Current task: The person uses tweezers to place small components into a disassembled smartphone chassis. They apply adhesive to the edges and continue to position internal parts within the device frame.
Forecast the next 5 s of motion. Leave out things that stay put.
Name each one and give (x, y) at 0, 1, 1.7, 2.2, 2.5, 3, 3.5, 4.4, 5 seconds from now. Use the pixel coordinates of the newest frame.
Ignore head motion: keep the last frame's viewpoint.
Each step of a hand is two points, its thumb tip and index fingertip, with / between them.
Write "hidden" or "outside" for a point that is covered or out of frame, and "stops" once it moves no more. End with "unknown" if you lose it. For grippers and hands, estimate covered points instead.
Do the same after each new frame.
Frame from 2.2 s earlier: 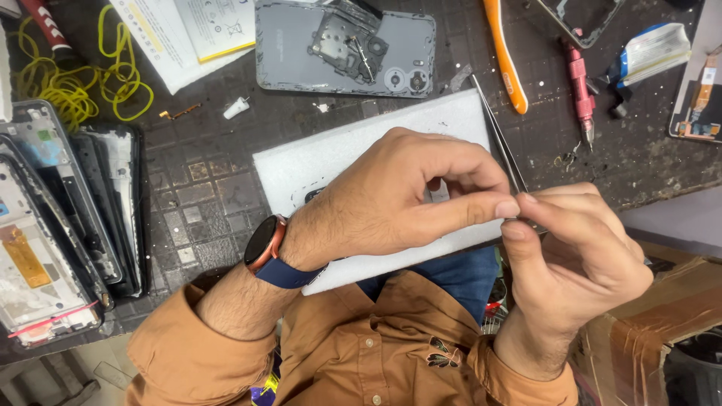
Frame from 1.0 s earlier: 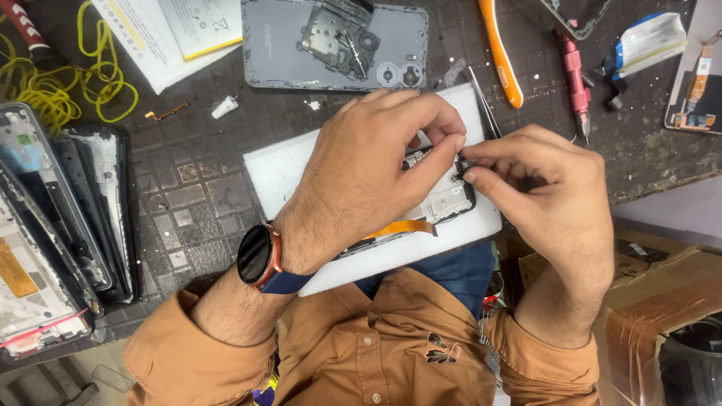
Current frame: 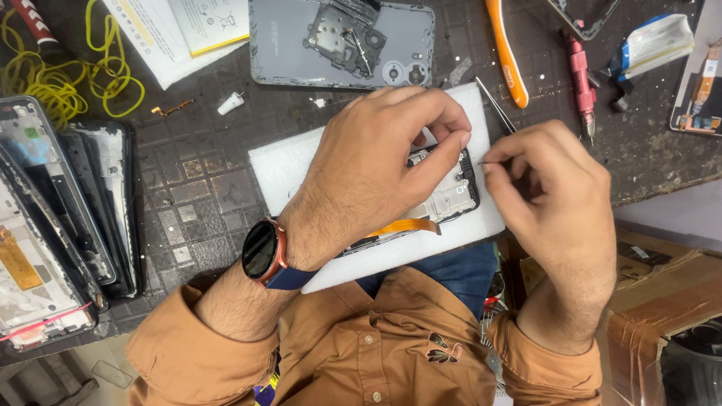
tiny square phone component: (481, 165) (504, 184) (506, 181) (499, 178) (503, 182) (466, 167) (463, 162) stops
left hand: (461, 140)/(452, 136) (492, 187)/(490, 175) (494, 189)/(491, 177) (489, 184)/(487, 173) (486, 191)/(489, 181) (453, 135)/(446, 116) (450, 143)/(446, 120) (447, 144)/(446, 131) (441, 141)/(446, 130)
right hand: (492, 165)/(500, 153) (496, 173)/(518, 187) (505, 175)/(531, 173) (491, 185)/(515, 165) (491, 178)/(518, 168) (477, 175)/(475, 151) (472, 173)/(469, 147) (468, 163)/(472, 146) (469, 162)/(473, 148)

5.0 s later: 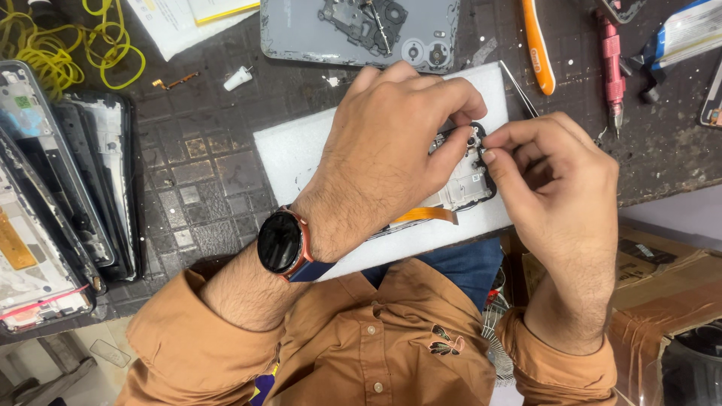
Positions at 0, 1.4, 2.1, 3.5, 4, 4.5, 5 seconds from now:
thin black flex strip: (379, 27) (379, 27) (379, 27) hidden hidden hidden (414, 50)
grey phone back cover: (359, 27) (359, 27) (359, 27) (359, 27) (409, 9) outside (338, 7)
left hand: (464, 130)/(469, 118) (467, 129)/(468, 115) (471, 137)/(475, 122) (391, 49)/(382, 40) (378, 57)/(381, 42) (371, 53)/(368, 52) (408, 58)/(399, 45)
right hand: (489, 153)/(496, 138) (509, 181)/(488, 155) (522, 163)/(513, 160) (520, 169)/(513, 166) (524, 168)/(513, 166) (521, 170)/(513, 167) (632, 154)/(661, 138)

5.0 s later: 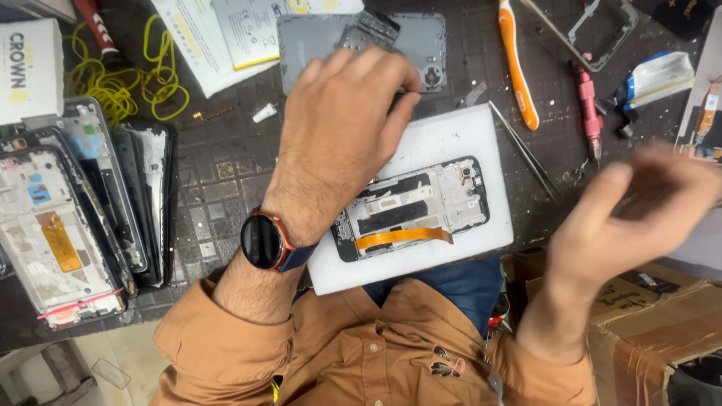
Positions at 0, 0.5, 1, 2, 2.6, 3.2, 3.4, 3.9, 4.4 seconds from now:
white and blue glue tube: (658, 79) (689, 98) (524, 183) (504, 164) (478, 167) (474, 168) (473, 167) (509, 167) (473, 168)
thin black flex strip: (415, 91) hidden hidden (452, 107) (442, 93) (443, 97) (443, 95) (441, 94) hidden
left hand: (409, 98)/(402, 88) (425, 105)/(420, 97) (429, 111)/(422, 104) (446, 119)/(450, 93) (438, 107)/(439, 87) stops
right hand: (609, 182)/(633, 168) (668, 94)/(677, 78) (519, 181)/(508, 163) (489, 161)/(482, 158) (461, 166)/(462, 170) (458, 163)/(459, 165) (456, 161)/(459, 163) (503, 162)/(487, 166) (457, 163)/(459, 163)

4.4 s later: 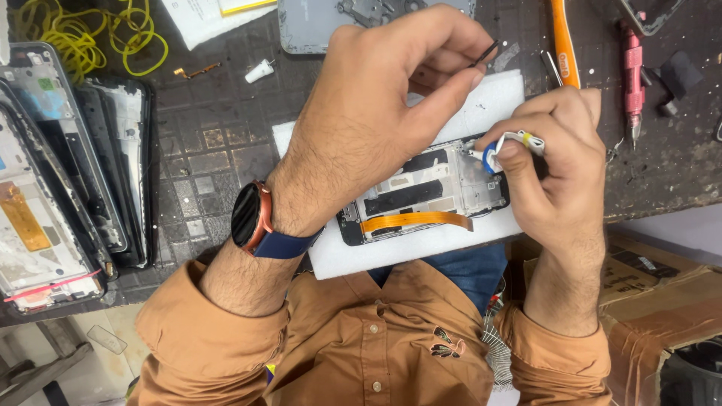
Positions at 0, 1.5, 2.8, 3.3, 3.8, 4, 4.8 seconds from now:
white and blue glue tube: (510, 145) (706, 103) (699, 116) stops
thin black flex strip: hidden (483, 71) (525, 128) (474, 108) (460, 135) (458, 141) (460, 144)
right hand: (487, 138)/(487, 137) (702, 116)/outside (533, 121)/(544, 129) (613, 151)/(618, 149) (597, 156)/(600, 153) (596, 156)/(599, 153) (593, 155)/(595, 151)

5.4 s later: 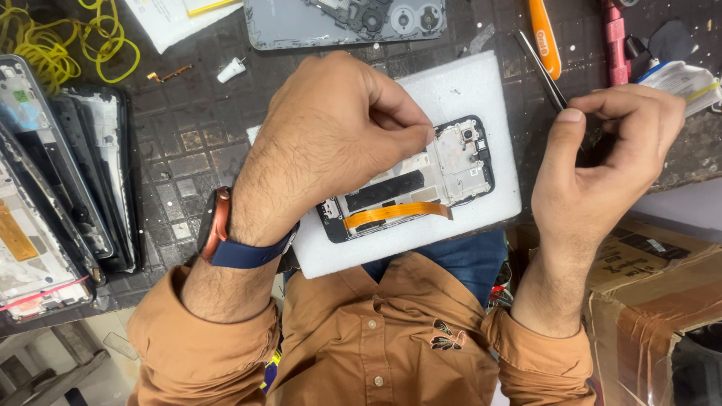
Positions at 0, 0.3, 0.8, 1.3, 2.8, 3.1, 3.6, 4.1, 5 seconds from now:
metal tweezers: (555, 91) (555, 91) (555, 91) (555, 91) (552, 115) (548, 116) stops
right hand: (576, 135)/(577, 131) (576, 135)/(577, 131) (575, 135)/(574, 132) (569, 138)/(571, 132) (512, 112)/(540, 110) (509, 115)/(536, 116) (507, 116)/(532, 118) (505, 117)/(533, 121) (503, 118)/(530, 114)

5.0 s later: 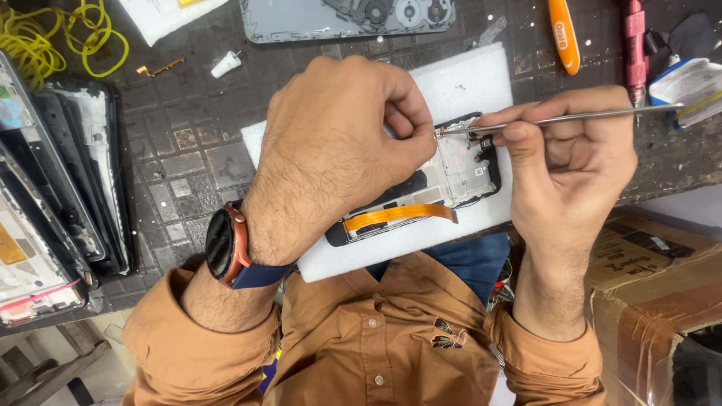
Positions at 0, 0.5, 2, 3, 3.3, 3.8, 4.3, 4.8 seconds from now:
metal tweezers: (562, 118) (563, 111) (564, 115) (564, 119) (592, 114) (598, 100) (595, 98) (603, 99)
thin black flex strip: (438, 131) (437, 129) (435, 131) (432, 132) (430, 129) (426, 124) stops
left hand: (418, 131)/(413, 132) (429, 132)/(434, 114) (428, 136)/(432, 119) (428, 137)/(441, 121) (425, 138)/(431, 109) (425, 138)/(434, 123) (431, 134)/(433, 122) (432, 132)/(433, 115)
right hand: (515, 114)/(544, 110) (526, 110)/(552, 108) (525, 113)/(551, 114) (519, 115)/(546, 117) (549, 116)/(572, 117) (564, 99)/(584, 104) (556, 101)/(576, 104) (577, 107)/(586, 91)

